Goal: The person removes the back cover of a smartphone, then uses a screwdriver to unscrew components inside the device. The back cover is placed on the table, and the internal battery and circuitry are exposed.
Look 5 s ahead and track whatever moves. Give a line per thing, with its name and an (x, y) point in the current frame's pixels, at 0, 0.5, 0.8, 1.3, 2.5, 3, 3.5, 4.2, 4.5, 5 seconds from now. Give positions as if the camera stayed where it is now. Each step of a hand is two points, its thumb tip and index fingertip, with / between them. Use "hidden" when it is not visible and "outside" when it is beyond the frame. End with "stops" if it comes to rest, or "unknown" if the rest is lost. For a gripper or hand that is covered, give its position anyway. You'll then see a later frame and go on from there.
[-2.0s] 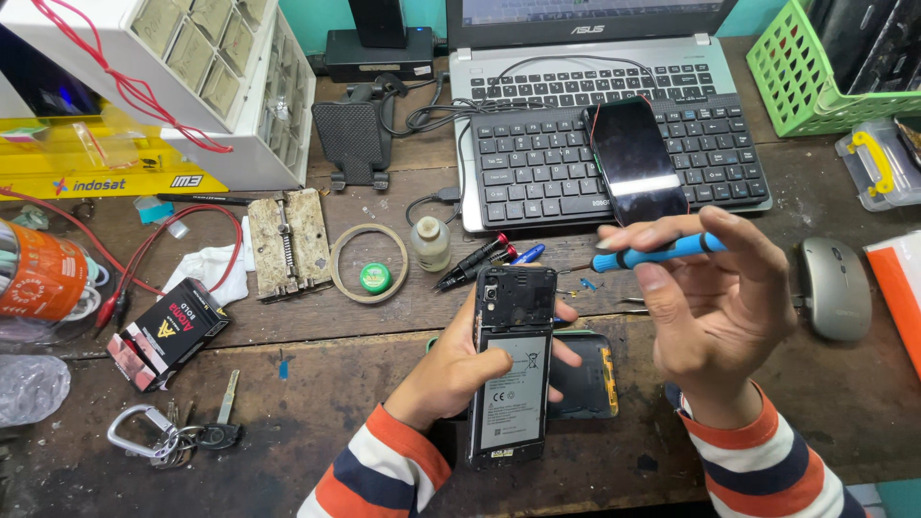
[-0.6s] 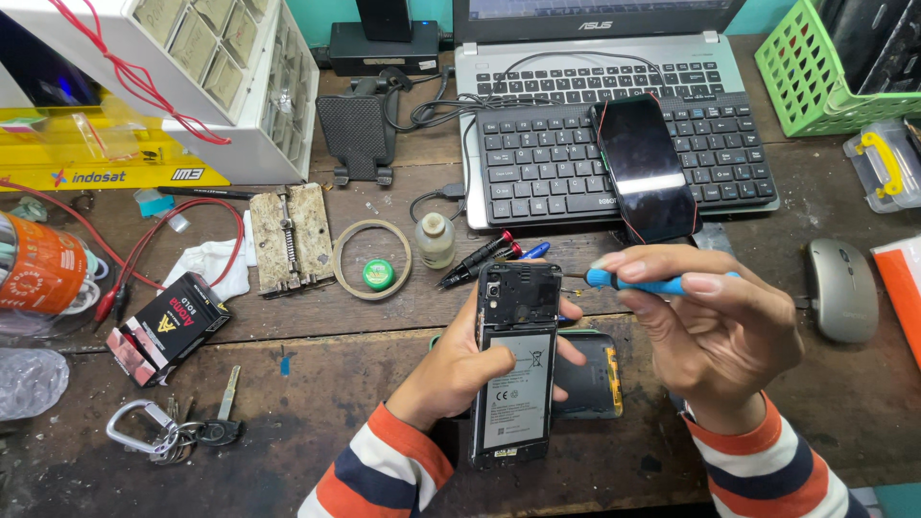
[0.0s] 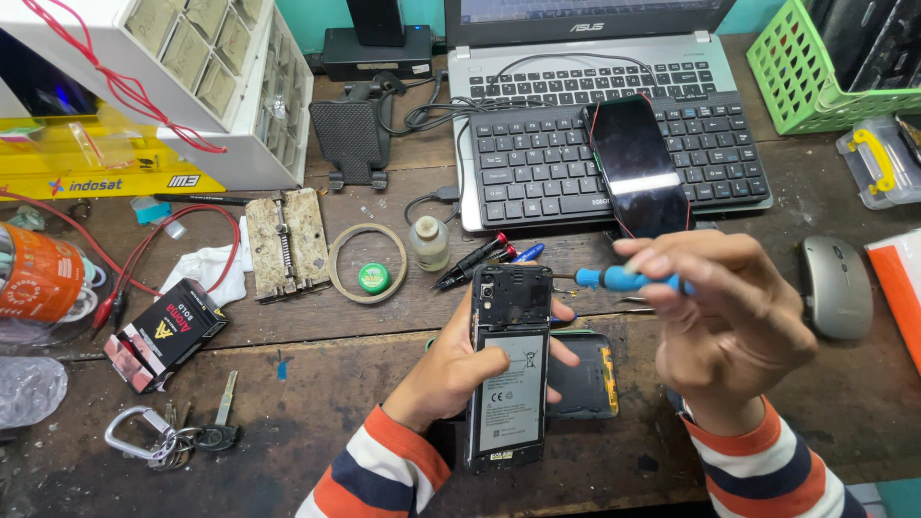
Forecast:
light blue precision screwdriver: (630, 279) (639, 265) (638, 263) (644, 262) (640, 263) (643, 256) (647, 253) (660, 249) (662, 247) (669, 245)
left hand: (522, 352)/(531, 267) (518, 349)/(536, 292) (518, 352)/(535, 293) (515, 351)/(537, 288) (520, 355)/(534, 285) (521, 355)/(535, 283) (518, 356)/(535, 289) (520, 355)/(539, 282) stops
right hand: (658, 284)/(682, 267) (679, 273)/(714, 235) (675, 262)/(698, 234) (676, 270)/(715, 223) (657, 272)/(711, 235) (666, 268)/(726, 218) (678, 257)/(716, 212) (661, 260)/(730, 213) (667, 255)/(737, 199) (672, 255)/(747, 201)

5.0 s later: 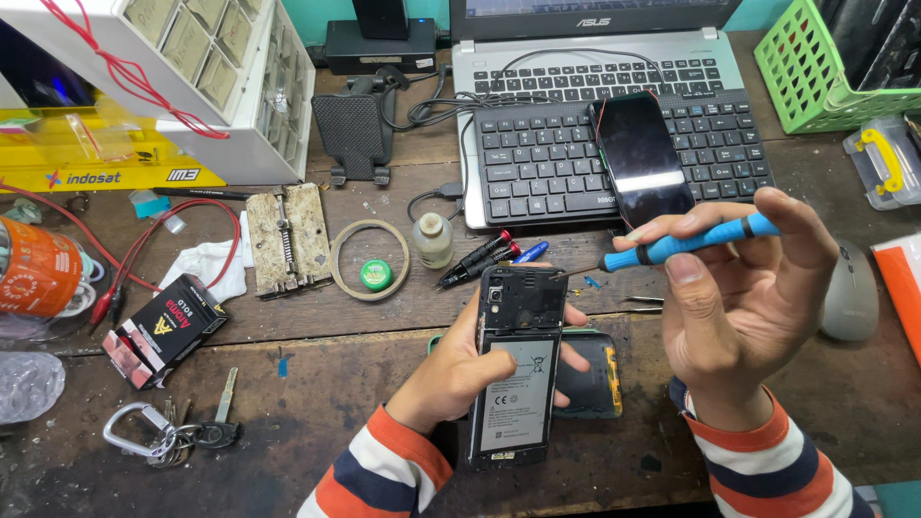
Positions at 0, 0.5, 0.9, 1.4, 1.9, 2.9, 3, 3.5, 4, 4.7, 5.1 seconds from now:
light blue precision screwdriver: (679, 245) (662, 273) (638, 290) (628, 309) (630, 295) (628, 283) (631, 277) (633, 277) (639, 272) (646, 266) (644, 273)
left hand: (525, 356)/(544, 274) (530, 365)/(555, 279) (529, 364)/(553, 276) (534, 366)/(557, 287) (534, 363)/(556, 293) (534, 359)/(552, 284) (529, 363)/(550, 284) (532, 370)/(559, 292) (536, 365)/(554, 282) stops
right hand: (682, 255)/(761, 201) (655, 284)/(750, 248) (637, 309)/(711, 287) (632, 361)/(684, 323) (677, 319)/(692, 293) (667, 300)/(687, 278) (674, 283)/(700, 250) (656, 285)/(705, 258) (669, 287)/(725, 241) (654, 285)/(715, 230) (664, 288)/(727, 239)

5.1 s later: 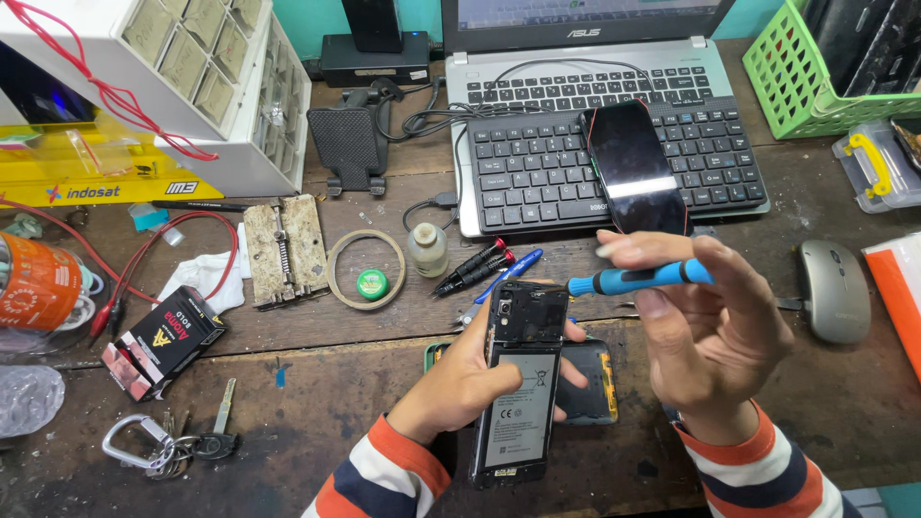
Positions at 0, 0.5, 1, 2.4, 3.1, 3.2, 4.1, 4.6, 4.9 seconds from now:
light blue precision screwdriver: (632, 279) (642, 275) (623, 283) (614, 292) (608, 294) (611, 288) stops
right hand: (653, 293)/(709, 245) (632, 291)/(715, 237) (612, 303)/(686, 255) (630, 321)/(672, 264) (624, 333)/(668, 280) (645, 298)/(679, 271) (641, 304)/(664, 271) (639, 293)/(672, 245) (627, 299)/(671, 265)

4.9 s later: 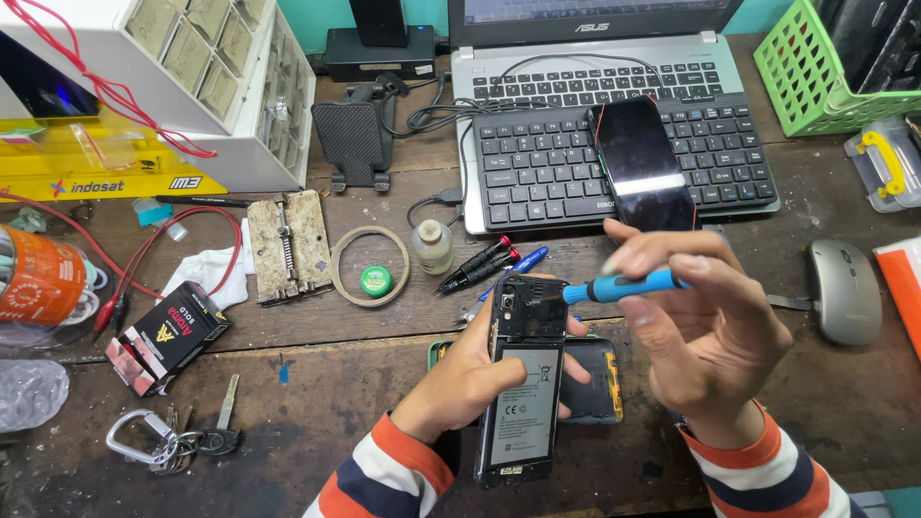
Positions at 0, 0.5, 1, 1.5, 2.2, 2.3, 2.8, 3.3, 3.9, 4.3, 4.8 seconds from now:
light blue precision screwdriver: (619, 286) (619, 283) (616, 285) (626, 280) (632, 284) (636, 287) (626, 300) (621, 315) (613, 325) (608, 320) (607, 312)
left hand: (531, 371)/(551, 287) (529, 371)/(550, 283) (529, 368)/(550, 286) (534, 369)/(550, 280) (538, 362)/(552, 277) (532, 358)/(542, 285) (520, 355)/(536, 264) (523, 351)/(542, 278) (518, 354)/(531, 270) (525, 346)/(554, 293) (528, 348)/(537, 286)
right hand: (636, 298)/(683, 264) (648, 293)/(693, 250) (645, 302)/(685, 259) (609, 303)/(682, 249) (613, 305)/(695, 259) (620, 308)/(703, 255) (607, 321)/(693, 274) (599, 340)/(662, 317) (582, 366)/(651, 330) (614, 359)/(643, 327) (621, 321)/(656, 300)

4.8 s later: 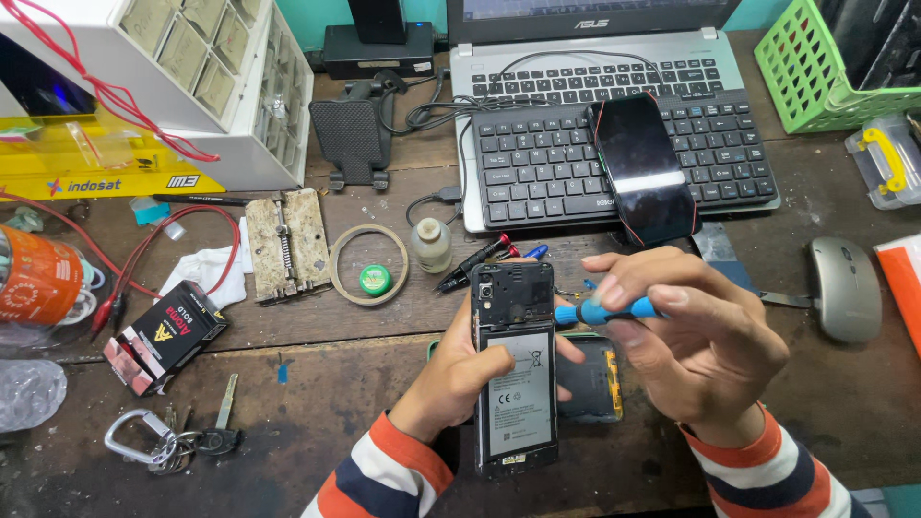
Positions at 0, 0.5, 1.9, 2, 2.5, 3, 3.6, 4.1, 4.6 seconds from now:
left hand: (527, 347)/(537, 284) (526, 346)/(540, 282) (529, 348)/(534, 270) (525, 350)/(536, 282) (529, 347)/(533, 267) stops
right hand: (621, 320)/(657, 299) (631, 323)/(683, 283) (632, 322)/(679, 271) (628, 309)/(665, 273) (623, 316)/(667, 275) (634, 311)/(666, 276) (637, 316)/(668, 278) (631, 304)/(668, 276) (623, 330)/(661, 290)

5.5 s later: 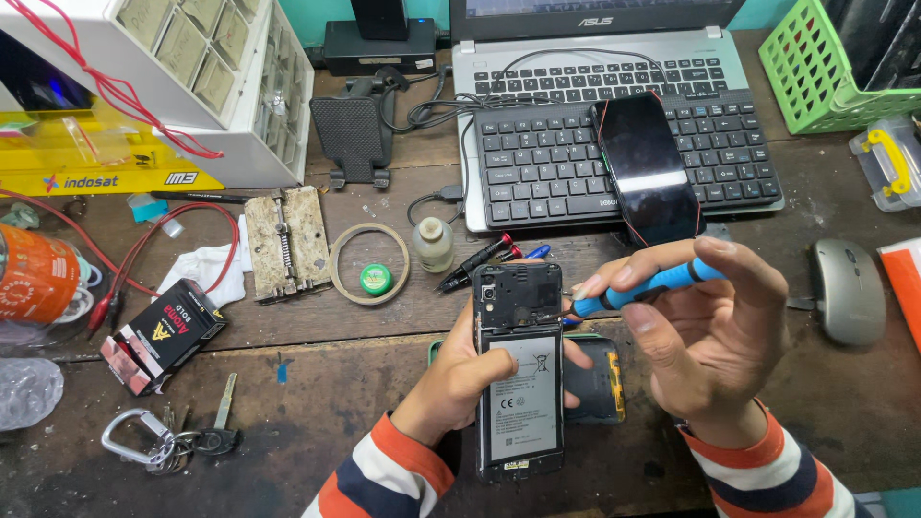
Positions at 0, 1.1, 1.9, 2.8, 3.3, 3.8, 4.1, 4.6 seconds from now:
light blue precision screwdriver: (640, 288) (666, 274) (652, 281) (628, 309) (629, 299) (638, 295) stops
left hand: (523, 357)/(536, 262) (521, 356)/(538, 267) (516, 352)/(532, 259) (507, 348)/(544, 282) (509, 351)/(536, 275) (511, 350)/(532, 266) (513, 350)/(525, 259) (516, 349)/(534, 266)
right hand: (637, 309)/(707, 254) (661, 290)/(740, 223) (643, 294)/(718, 244) (627, 338)/(678, 306) (662, 306)/(687, 274) (665, 311)/(700, 270) (662, 302)/(691, 265) (655, 301)/(686, 262)

